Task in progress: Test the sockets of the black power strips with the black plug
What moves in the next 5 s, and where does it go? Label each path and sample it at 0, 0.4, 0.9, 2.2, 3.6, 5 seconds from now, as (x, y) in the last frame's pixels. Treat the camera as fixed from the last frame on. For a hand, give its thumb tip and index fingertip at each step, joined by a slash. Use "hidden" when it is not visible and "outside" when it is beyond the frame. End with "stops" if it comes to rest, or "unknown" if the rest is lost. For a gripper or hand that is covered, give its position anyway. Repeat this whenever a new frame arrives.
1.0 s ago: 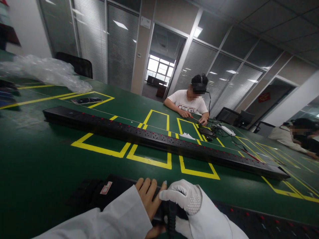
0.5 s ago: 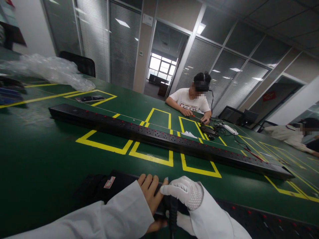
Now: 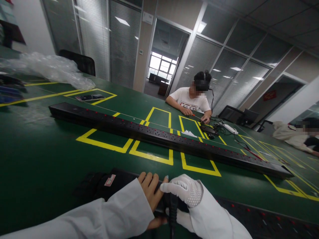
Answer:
right hand: (175, 207)/(162, 183) (172, 207)/(164, 184) (174, 207)/(160, 186) (173, 209)/(162, 186) stops

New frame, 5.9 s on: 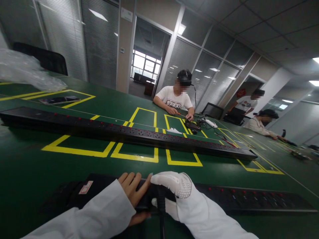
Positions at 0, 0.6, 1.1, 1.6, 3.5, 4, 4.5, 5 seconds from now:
black plug with cable: (160, 194) (177, 178) (175, 188) (171, 197) (125, 202) stops
long black power strip: (182, 195) (184, 196) (186, 196) (181, 197) (157, 198) stops
left hand: (145, 212)/(151, 175) (143, 206)/(146, 174) (142, 205)/(144, 175) (141, 205)/(145, 175) (114, 195)/(124, 179) (121, 199)/(125, 181) (121, 200)/(127, 176) (121, 203)/(129, 176)
right hand: (157, 202)/(152, 177) (175, 174)/(170, 168) (171, 191)/(167, 176) (169, 201)/(167, 179) (128, 200)/(126, 189) (123, 206)/(126, 187) unknown

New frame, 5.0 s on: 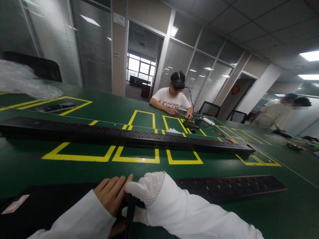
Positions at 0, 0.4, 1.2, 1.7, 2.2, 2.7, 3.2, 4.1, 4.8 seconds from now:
left hand: (126, 206)/(132, 178) (126, 198)/(132, 177) (131, 204)/(132, 178) (125, 189)/(132, 176) (126, 190)/(133, 176) (131, 202)/(133, 176) (130, 199)/(133, 175) (128, 210)/(134, 177) (130, 203)/(134, 176)

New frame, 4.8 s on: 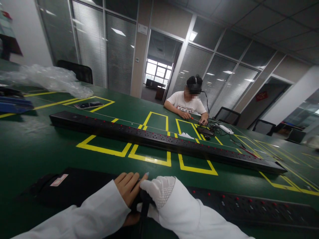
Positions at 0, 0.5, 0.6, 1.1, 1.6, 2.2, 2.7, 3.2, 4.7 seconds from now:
left hand: (141, 201)/(146, 176) (140, 196)/(145, 176) (140, 200)/(146, 176) (142, 202)/(146, 175) (137, 183)/(146, 174) (138, 183)/(146, 174) (138, 183)/(147, 174) (138, 183)/(146, 174) (138, 186)/(147, 177)
right hand: (142, 202)/(143, 185) (142, 205)/(142, 187) (142, 205)/(141, 187) (141, 205)/(141, 187) (140, 207)/(141, 189) (137, 215)/(143, 186) (137, 215)/(141, 187) (137, 216)/(140, 185) (149, 194)/(140, 178)

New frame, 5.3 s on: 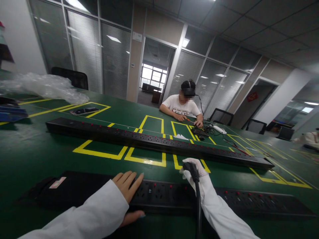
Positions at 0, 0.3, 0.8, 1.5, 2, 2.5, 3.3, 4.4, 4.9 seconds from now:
black plug with cable: (191, 170) (190, 170) (165, 174) (146, 179) (141, 191) (140, 190) stops
long black power strip: (170, 197) (172, 196) (169, 197) (162, 194) (163, 196) (162, 197) stops
left hand: (139, 208)/(144, 174) (158, 211)/(157, 174) (150, 205)/(148, 175) (137, 204)/(139, 173) (135, 203)/(140, 173) (137, 207)/(140, 173) (135, 193)/(140, 173) (133, 186)/(141, 174) (133, 202)/(141, 173)
right hand: (184, 168)/(184, 161) (183, 168)/(183, 164) (163, 171)/(161, 172) (138, 182)/(152, 176) (149, 197)/(147, 177) (148, 196)/(144, 178) (136, 190)/(141, 178) (134, 196)/(138, 182) (135, 195)/(138, 182)

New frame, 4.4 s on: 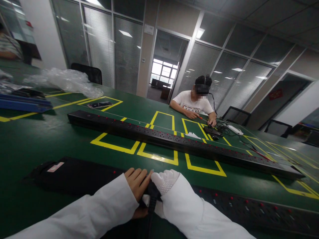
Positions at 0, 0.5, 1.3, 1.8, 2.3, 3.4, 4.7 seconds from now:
left hand: (147, 183)/(154, 172) (146, 200)/(154, 171) (146, 200)/(154, 171) (145, 199)/(153, 171) (147, 198)/(153, 171) (147, 201)/(151, 176) (144, 199)/(153, 172)
right hand: (149, 195)/(152, 181) (150, 195)/(152, 180) (150, 194)/(152, 180) (150, 195)/(152, 181) (149, 195)/(152, 181) (146, 193)/(152, 173) (151, 190)/(154, 177)

